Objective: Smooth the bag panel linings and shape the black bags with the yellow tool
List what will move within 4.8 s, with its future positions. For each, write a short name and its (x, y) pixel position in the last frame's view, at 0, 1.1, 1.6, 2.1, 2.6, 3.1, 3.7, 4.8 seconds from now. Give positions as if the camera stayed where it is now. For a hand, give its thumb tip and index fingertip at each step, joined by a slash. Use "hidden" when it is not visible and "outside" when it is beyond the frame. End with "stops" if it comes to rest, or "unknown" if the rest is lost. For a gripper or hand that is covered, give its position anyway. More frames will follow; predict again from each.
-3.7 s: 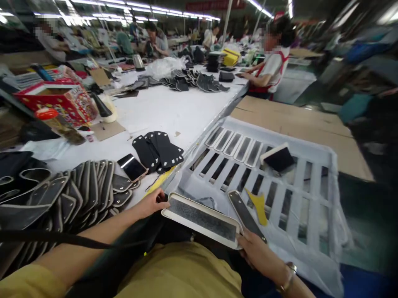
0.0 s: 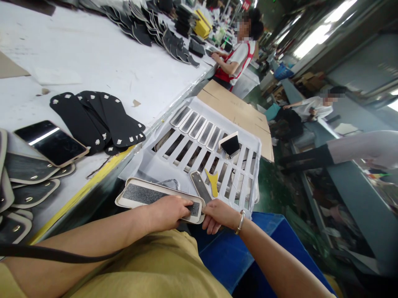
black bag with cream-edged grey base panel: (160, 199) (161, 199) (161, 200) (160, 200) (161, 199) (162, 198) (168, 204) (169, 207)
right hand: (198, 210)/(204, 223) (206, 210)/(201, 223) (200, 214)/(201, 221) (203, 211)/(201, 223) (205, 211)/(203, 217) (193, 209)/(199, 219) (198, 207)/(200, 219) (203, 201)/(202, 203)

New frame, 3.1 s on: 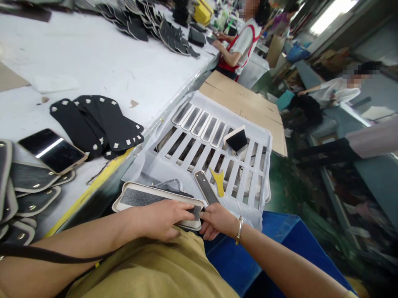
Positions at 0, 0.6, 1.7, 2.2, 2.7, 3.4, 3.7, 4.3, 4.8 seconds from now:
black bag with cream-edged grey base panel: (159, 203) (166, 208) (166, 212) (166, 211) (167, 213) (166, 215) (165, 218) (167, 212) (167, 211)
left hand: (178, 232)/(195, 222) (123, 193)/(118, 192) (173, 203)/(180, 196) (185, 203)/(184, 208) (185, 204)/(189, 208) (187, 208)/(194, 208) (186, 213)/(191, 212) (178, 208)/(184, 208) (174, 205)/(180, 205)
right hand: (193, 213)/(199, 224) (198, 211)/(200, 224) (203, 206)/(202, 207) (203, 206)/(203, 209) (204, 206)/(202, 211) (202, 208)/(200, 211) (201, 215)/(201, 214) (199, 202)/(197, 208) (189, 202)/(187, 201)

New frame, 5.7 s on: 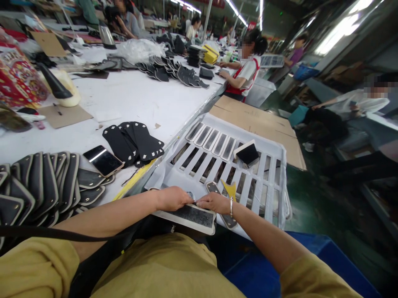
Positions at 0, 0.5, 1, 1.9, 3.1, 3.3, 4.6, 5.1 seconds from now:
left hand: (183, 204)/(192, 207) (173, 195)/(180, 197) (172, 196)/(179, 198) (171, 197)/(178, 201) (157, 194)/(164, 192) (156, 194)/(163, 193) (151, 193)/(160, 190) (150, 193)/(157, 190)
right hand: (197, 204)/(196, 209) (192, 202)/(192, 207) (189, 201)/(187, 205) (181, 199)/(178, 203) (174, 197)/(171, 203) (172, 198)/(170, 204) (161, 191)/(165, 201) (152, 191)/(160, 199)

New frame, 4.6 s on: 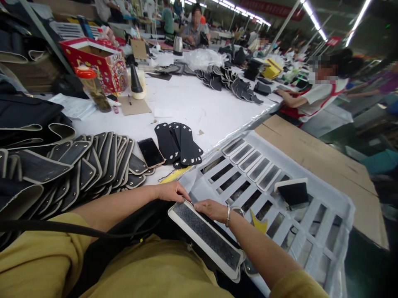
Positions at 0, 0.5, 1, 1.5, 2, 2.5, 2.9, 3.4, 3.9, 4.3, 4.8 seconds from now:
black bag with cream-edged grey base panel: (206, 237) (205, 235) (207, 235) (214, 242) (210, 235) (210, 232) (210, 231) (209, 235) (208, 234) stops
left hand: (182, 202)/(190, 202) (182, 201)/(188, 201) (186, 203)/(190, 202) (205, 244)/(215, 244) (222, 264)/(218, 265) (223, 260)/(218, 262) (220, 254)/(220, 259) (219, 256)/(217, 259) (204, 250)/(203, 248) (206, 243)/(202, 246) (205, 241)/(202, 244)
right hand: (194, 206)/(193, 216) (185, 201)/(189, 211) (209, 220)/(201, 216) (244, 274)/(240, 259) (239, 282)/(234, 280) (239, 277)/(233, 278) (237, 272)/(239, 270) outside/(227, 278) (228, 292)/(221, 267) (221, 281)/(216, 258) (209, 267)/(208, 247)

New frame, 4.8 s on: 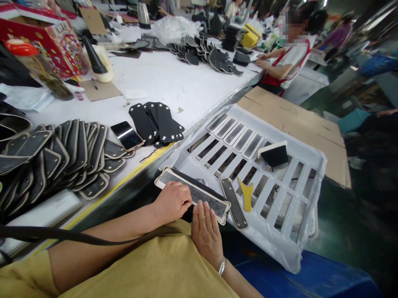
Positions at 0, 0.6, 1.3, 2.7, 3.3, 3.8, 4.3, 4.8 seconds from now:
left hand: (191, 202)/(188, 206) (176, 193)/(176, 197) (166, 189)/(168, 182) (155, 180)/(156, 181) (151, 177)/(155, 169) (159, 179)/(163, 167) (189, 212)/(199, 186) (212, 223)/(221, 196)
right hand: (198, 224)/(195, 208) (188, 218)/(190, 203) (177, 209)/(180, 193) (161, 199)/(168, 182) (153, 194)/(158, 172) (190, 218)/(197, 197) (222, 229)/(223, 226) (238, 220)/(237, 220)

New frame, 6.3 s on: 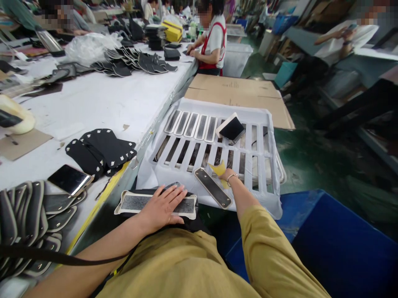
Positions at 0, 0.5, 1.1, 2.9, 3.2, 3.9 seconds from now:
yellow plastic shaping tool: (220, 175) (221, 179) (203, 206) (207, 203) stops
left hand: (184, 222)/(187, 193) (188, 225)/(197, 204) (182, 216)/(192, 193) (194, 184)/(197, 199) (192, 184)/(191, 198) (191, 186)/(181, 201)

